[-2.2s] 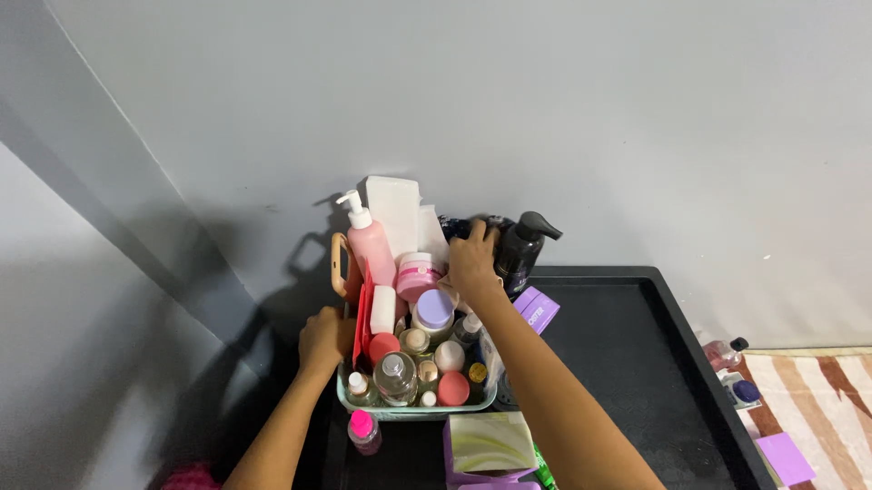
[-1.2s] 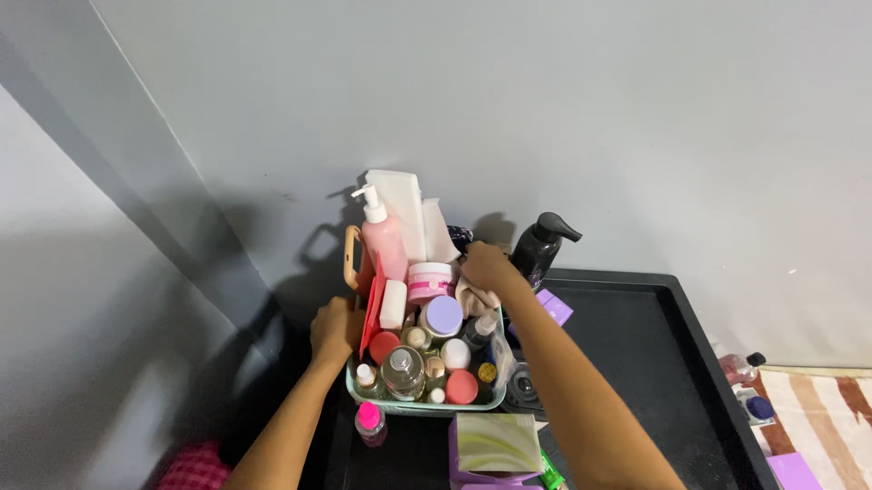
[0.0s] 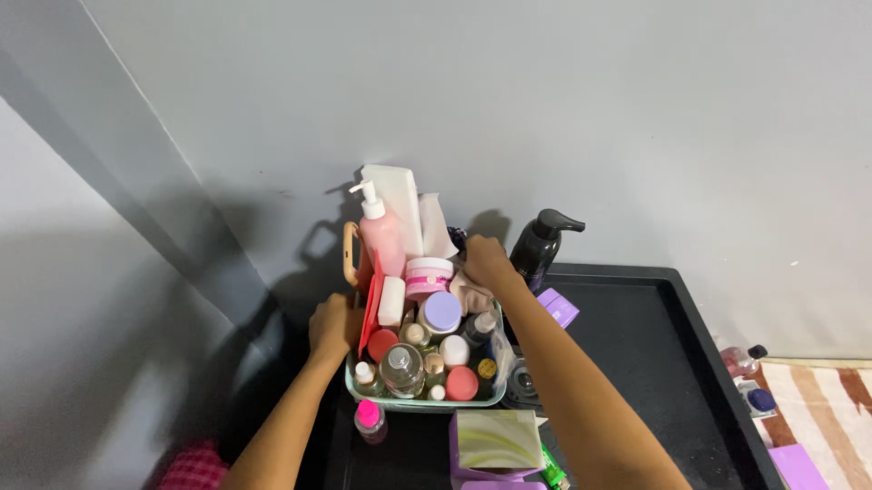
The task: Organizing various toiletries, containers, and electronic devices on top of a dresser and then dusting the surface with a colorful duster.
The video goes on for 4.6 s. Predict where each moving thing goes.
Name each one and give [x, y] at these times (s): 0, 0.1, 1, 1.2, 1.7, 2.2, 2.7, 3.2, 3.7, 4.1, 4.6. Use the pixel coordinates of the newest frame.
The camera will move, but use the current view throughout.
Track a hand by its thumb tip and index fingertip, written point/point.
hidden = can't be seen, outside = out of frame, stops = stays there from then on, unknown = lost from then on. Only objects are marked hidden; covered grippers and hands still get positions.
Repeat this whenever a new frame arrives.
mint green basket of toiletries: [425, 331] [425, 331] [425, 331] [425, 331] [426, 323] [443, 279] [832, 424] outside outside outside outside
black and white patterned cloth: [456, 241] [455, 243] [459, 264] outside stops
left hand: [366, 305]/[358, 306] [364, 306]/[356, 308] [369, 304]/[359, 306] [371, 305]/[359, 308] [367, 296]/[360, 298] [348, 232]/[345, 232] [733, 310]/[699, 289] outside outside outside outside
right hand: [466, 256]/[470, 254] [464, 256]/[468, 255] [467, 272]/[458, 262] [496, 279]/[492, 274] [493, 300]/[504, 301] [541, 254]/[547, 255] outside outside outside outside outside

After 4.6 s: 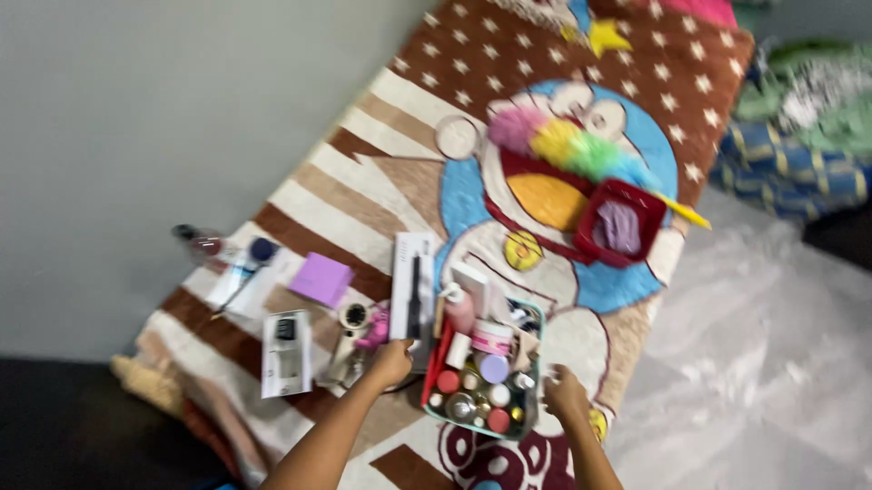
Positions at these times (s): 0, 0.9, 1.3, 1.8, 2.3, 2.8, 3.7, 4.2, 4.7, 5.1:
purple box with yellow-green top: outside outside outside outside outside outside [324, 299] [329, 306] stops
round purple jar: outside outside outside outside outside outside [308, 280] [300, 299] [320, 294] [320, 294]
left hand: [410, 353]/[415, 338] outside outside outside outside outside [323, 310]/[326, 307] [316, 331]/[319, 329] [51, 435]/[41, 415] outside
right hand: [545, 376]/[552, 367] outside outside outside outside outside [290, 304]/[327, 258] [300, 327]/[309, 268] [134, 388]/[138, 336] outside

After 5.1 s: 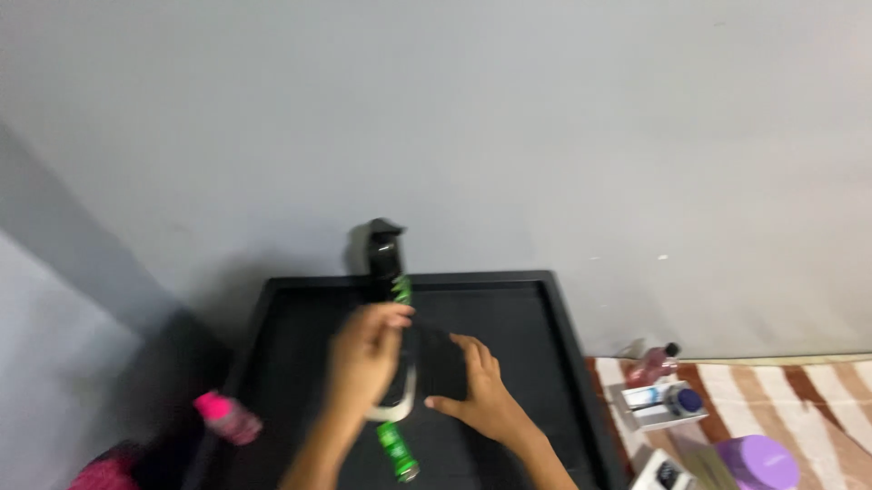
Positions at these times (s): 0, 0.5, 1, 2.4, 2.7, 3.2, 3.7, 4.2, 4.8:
small bottle with pink cap: [228, 416] [221, 406] [338, 348] [636, 430] [626, 442] [638, 447] [651, 453] stops
square container with black lid: [398, 388] [371, 371] [510, 381] [762, 448] [789, 442] [796, 468] stops
black pump bottle: [387, 265] [387, 265] [387, 265] [387, 265] [387, 265] [387, 265] [387, 265] [391, 281] [465, 276]
small green tube: [396, 451] [396, 451] [396, 451] [396, 451] [396, 451] [396, 451] [396, 451] [390, 457] outside
left hand: [395, 321]/[404, 312] [238, 407]/[186, 376] [351, 362]/[326, 341] [649, 444]/[635, 420] [633, 450]/[631, 431] [698, 428]/[671, 395] [455, 306]/[426, 286] [411, 290]/[376, 263] [483, 293]/[463, 268]
right hand: [432, 400]/[460, 333] [366, 411]/[395, 329] [485, 416]/[554, 363] [752, 453]/[812, 438] [780, 440]/[838, 424] [737, 405]/[773, 390] [531, 384]/[532, 375] [376, 478]/[404, 449] outside

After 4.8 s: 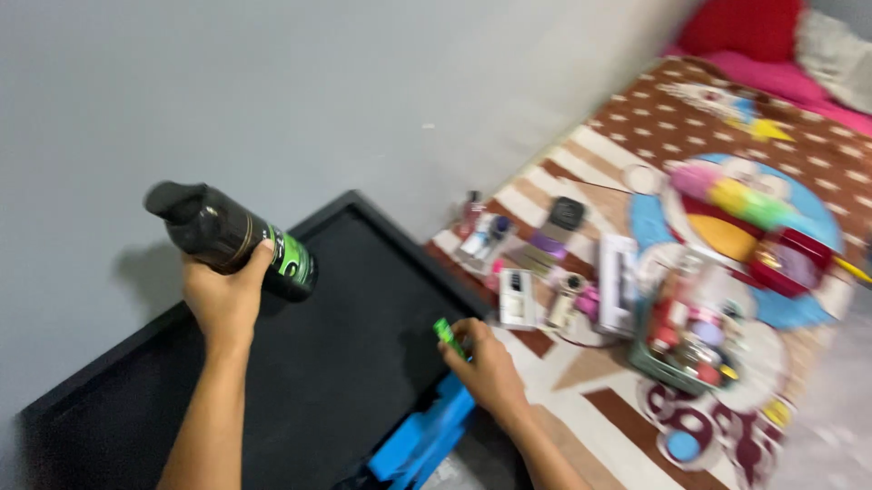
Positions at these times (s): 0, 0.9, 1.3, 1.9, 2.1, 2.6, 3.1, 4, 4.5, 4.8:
black pump bottle: [238, 242] [588, 311] [584, 316] stops
small green tube: [448, 336] [617, 367] [611, 353] [692, 306] [696, 302] hidden hidden hidden hidden hidden
left hand: [268, 245]/[230, 236] [609, 320]/[588, 300] [605, 329]/[583, 306] [593, 379]/[565, 372] [613, 374]/[593, 371] [576, 376]/[577, 376] [395, 479]/[383, 470] outside outside outside
right hand: [439, 350]/[454, 337] [612, 368]/[615, 367] [616, 359]/[616, 358] [692, 310]/[696, 303] [693, 306]/[698, 301] [607, 316]/[599, 308] [461, 446]/[446, 437] outside/[298, 477] outside/[275, 473] outside/[286, 489]

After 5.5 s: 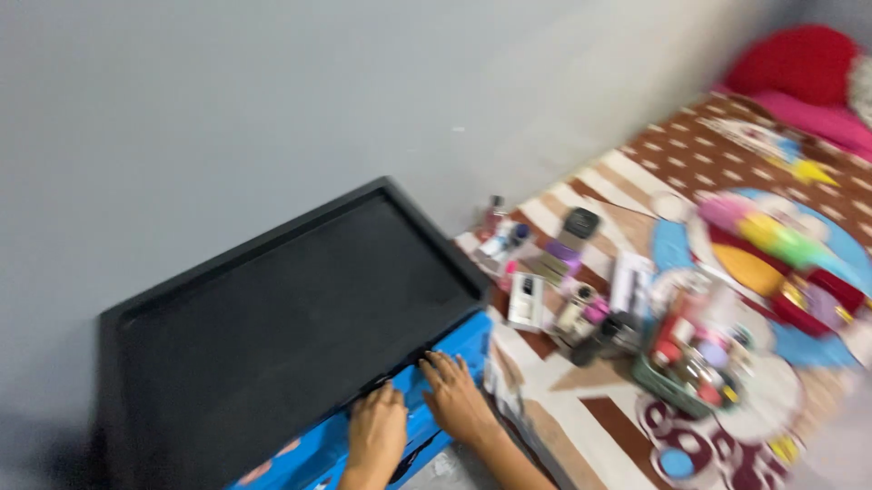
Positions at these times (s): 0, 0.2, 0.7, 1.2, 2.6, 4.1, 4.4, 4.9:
left hand: [398, 408]/[394, 393] [450, 398]/[444, 374] [659, 416]/[655, 395] [844, 398]/[823, 370] outside outside outside outside
right hand: [427, 396]/[426, 363] [494, 417]/[497, 381] [714, 442]/[715, 419] outside outside outside outside outside

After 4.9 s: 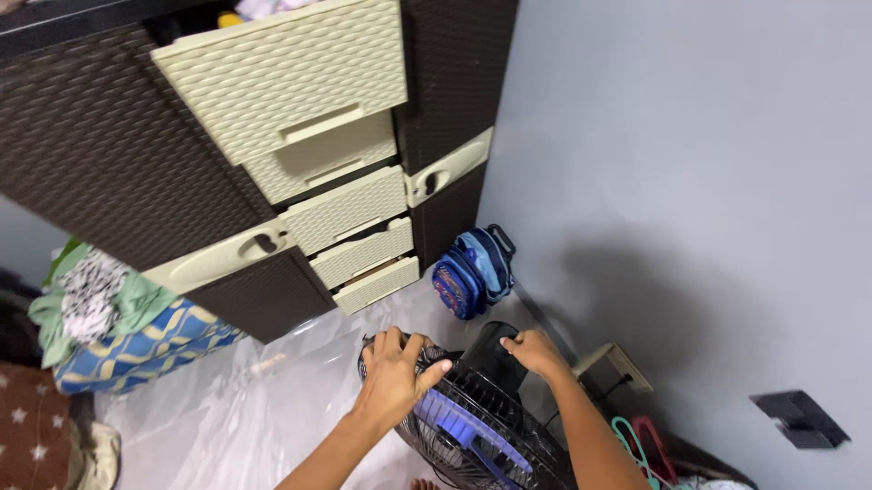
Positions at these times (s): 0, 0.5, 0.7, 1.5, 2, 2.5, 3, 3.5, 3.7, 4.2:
black stand fan with blue blades: [470, 422] [468, 402] [452, 397] hidden hidden hidden hidden hidden hidden hidden
left hand: [448, 366]/[426, 346] [436, 327]/[420, 310] [436, 327]/[424, 311] outside outside outside outside outside outside outside
right hand: [502, 341]/[516, 353] [501, 334]/[517, 333] [493, 317]/[511, 325] outside outside outside outside outside outside outside

